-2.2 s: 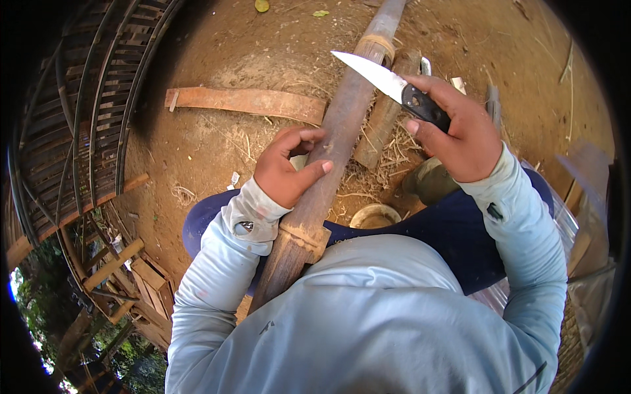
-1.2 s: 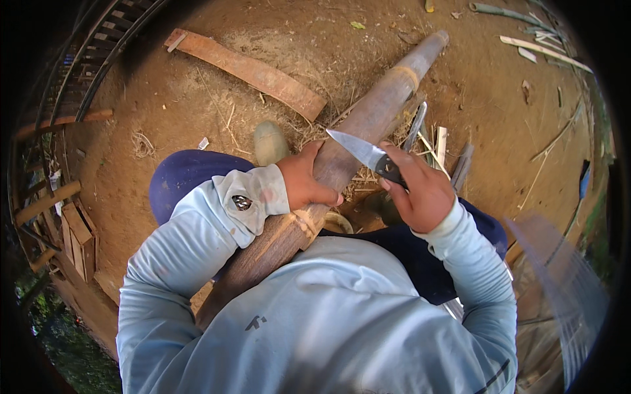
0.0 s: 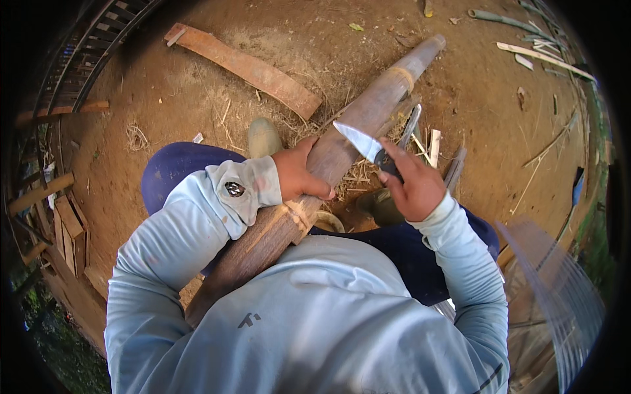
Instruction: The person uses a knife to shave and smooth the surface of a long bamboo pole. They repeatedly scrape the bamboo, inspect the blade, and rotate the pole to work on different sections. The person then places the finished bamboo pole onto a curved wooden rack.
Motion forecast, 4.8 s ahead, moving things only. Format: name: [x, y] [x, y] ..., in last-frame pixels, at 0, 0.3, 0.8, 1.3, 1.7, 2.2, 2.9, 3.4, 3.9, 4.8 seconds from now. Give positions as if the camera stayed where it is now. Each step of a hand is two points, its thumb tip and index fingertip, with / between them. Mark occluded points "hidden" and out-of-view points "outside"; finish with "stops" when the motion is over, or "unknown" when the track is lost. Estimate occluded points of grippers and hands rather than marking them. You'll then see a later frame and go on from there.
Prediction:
long notched bamboo pole: [330, 163] [329, 161] [329, 160] [321, 164] [320, 161] [319, 161] [317, 161] [318, 160] [327, 163] [316, 159]
black-handled knife: [376, 154] [407, 141] [432, 138] [367, 152] [381, 133] [379, 129] [363, 144] [394, 123] [452, 99] [404, 123]
left hand: [329, 196]/[309, 141] [328, 195]/[308, 141] [326, 194]/[311, 143] [324, 192]/[315, 145] [322, 190]/[318, 145] [318, 189]/[320, 147] [317, 190]/[317, 148] [316, 188]/[321, 148] [340, 136]/[345, 112] [323, 174]/[304, 131]
right hand: [385, 177]/[391, 143] [404, 166]/[418, 127] [404, 164]/[423, 124] [382, 170]/[389, 133] [390, 159]/[399, 120] [391, 157]/[402, 116] [380, 166]/[380, 127] [398, 158]/[414, 112] [455, 126]/[446, 101] [408, 153]/[415, 118]

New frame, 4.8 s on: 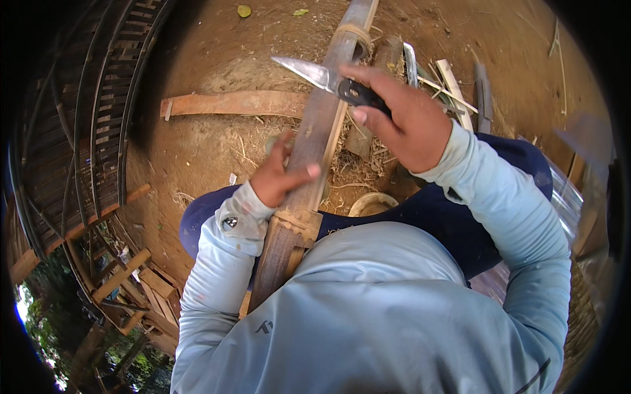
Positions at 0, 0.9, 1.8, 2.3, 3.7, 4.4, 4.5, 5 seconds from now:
long notched bamboo pole: [310, 158] [311, 163] [310, 162] [308, 161] [297, 154] stops
black-handled knife: [337, 85] [324, 107] [303, 109] [321, 131] [442, 22] [412, 29] [408, 33] [406, 40]
left hand: [315, 169]/[292, 136] [320, 186]/[305, 141] [320, 191]/[306, 140] [318, 187]/[308, 139] [272, 169]/[298, 135] [273, 163]/[291, 127] [272, 163]/[283, 122] [271, 165]/[282, 123]
right hand: [360, 111]/[347, 72] [347, 128]/[338, 95] [333, 131]/[315, 93] [343, 137]/[325, 100] [457, 37]/outside [427, 89]/[404, 25] [419, 84]/[397, 22] [432, 95]/[406, 30]

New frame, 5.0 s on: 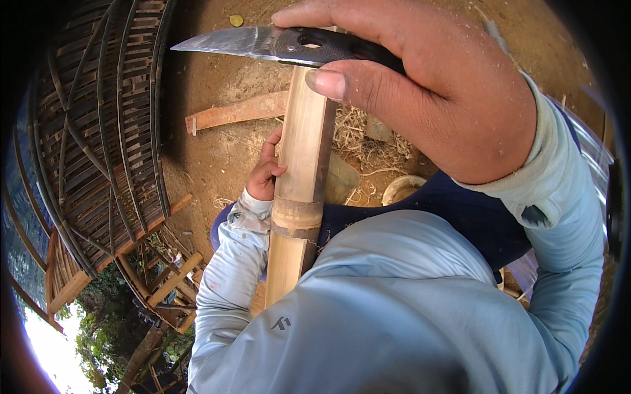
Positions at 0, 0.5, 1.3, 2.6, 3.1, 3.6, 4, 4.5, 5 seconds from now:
long notched bamboo pole: [305, 153] [309, 154] [318, 146] [323, 144] [326, 139] [329, 136] [320, 137] [323, 146] [320, 142]
black-handled knife: [281, 45] [305, 5] [329, 69] hidden [330, 50] [315, 92] [361, 17] [342, 42] [341, 62]
left hand: [280, 170]/[287, 127] [280, 154]/[307, 138] [312, 161]/[314, 139] [331, 179]/[309, 138] [331, 171]/[318, 133] [334, 169]/[325, 133] [326, 163]/[322, 131] [318, 111]/[303, 111] [305, 112]/[304, 119]
right hand: [324, 96]/[295, 25] [330, 20]/outside [356, 88]/[345, 62] [349, 18]/outside [349, 72]/[336, 54] [345, 60]/[319, 52] [363, 56]/[362, 45] [353, 79]/[352, 74] [353, 95]/[355, 89]

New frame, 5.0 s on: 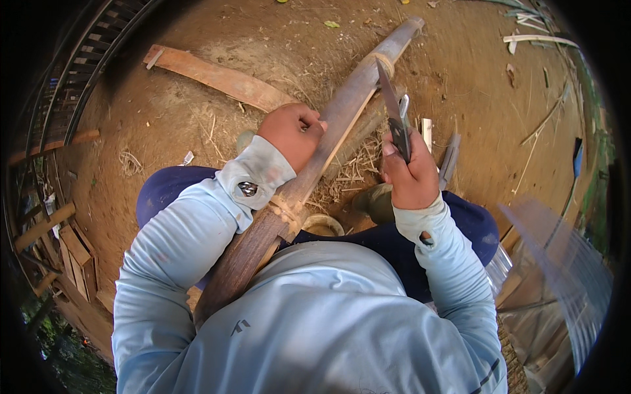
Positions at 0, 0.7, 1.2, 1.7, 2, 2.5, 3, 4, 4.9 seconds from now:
black-handled knife: [396, 120] [386, 128] [363, 150] [347, 134] [345, 136] [343, 139] [342, 147] [342, 139] [344, 139]
left hand: [322, 127]/[313, 131] [312, 166]/[315, 157] [326, 185]/[304, 142] [323, 188]/[295, 138] stops
right hand: [387, 149]/[387, 143] [388, 141]/[379, 144] [369, 148]/[364, 156] [350, 132]/[358, 146] [347, 135]/[356, 150] [345, 139]/[354, 152] [342, 147]/[351, 161] [344, 141]/[352, 152] [346, 138]/[356, 152]

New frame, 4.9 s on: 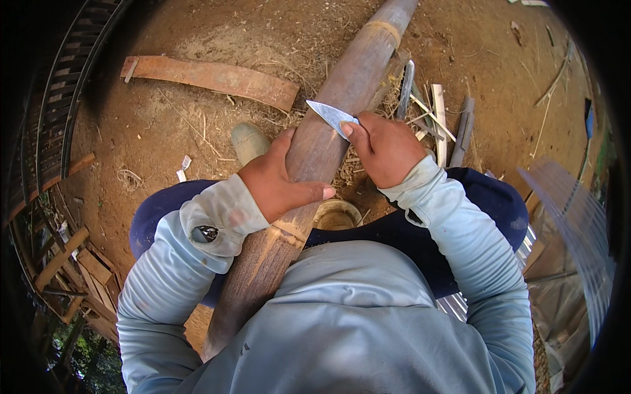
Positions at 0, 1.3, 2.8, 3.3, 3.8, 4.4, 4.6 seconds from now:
black-handled knife: [345, 125] [346, 126] [395, 95] [351, 128] stops
left hand: [331, 193]/[290, 131] [330, 194]/[292, 132] [311, 179]/[297, 127] [320, 184]/[308, 148] [323, 190]/[299, 140] [325, 190]/[302, 139] unknown
right hand: [347, 125]/[362, 138] [346, 131]/[359, 140] [394, 99]/[387, 116] [353, 132]/[362, 139] [347, 122]/[355, 136] [344, 127]/[355, 140] [344, 128]/[356, 141]

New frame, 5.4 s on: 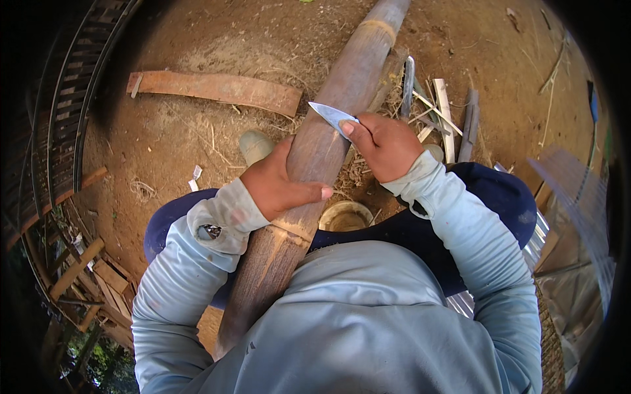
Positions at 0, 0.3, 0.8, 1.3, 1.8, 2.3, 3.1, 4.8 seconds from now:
long notched bamboo pole: [314, 165] [314, 164] [313, 162] [318, 151] [303, 163] [281, 158] [281, 156] [271, 255]
black-handled knife: [347, 123] [345, 124] [354, 117] [520, 64] [535, 71] [542, 71] [550, 71] hidden
left hand: [329, 191]/[307, 143] [327, 192]/[305, 143] [324, 189]/[302, 138] [316, 194]/[317, 119] [302, 203]/[286, 129] [254, 177]/[273, 146] [259, 173]/[272, 147] [282, 271]/[238, 224]
right hand: [345, 126]/[358, 139] [344, 128]/[357, 140] [357, 118]/[360, 133] [511, 62]/[510, 47] [526, 67]/[522, 60] [537, 68]/[528, 38] [549, 72]/[538, 43] [421, 120]/[429, 122]

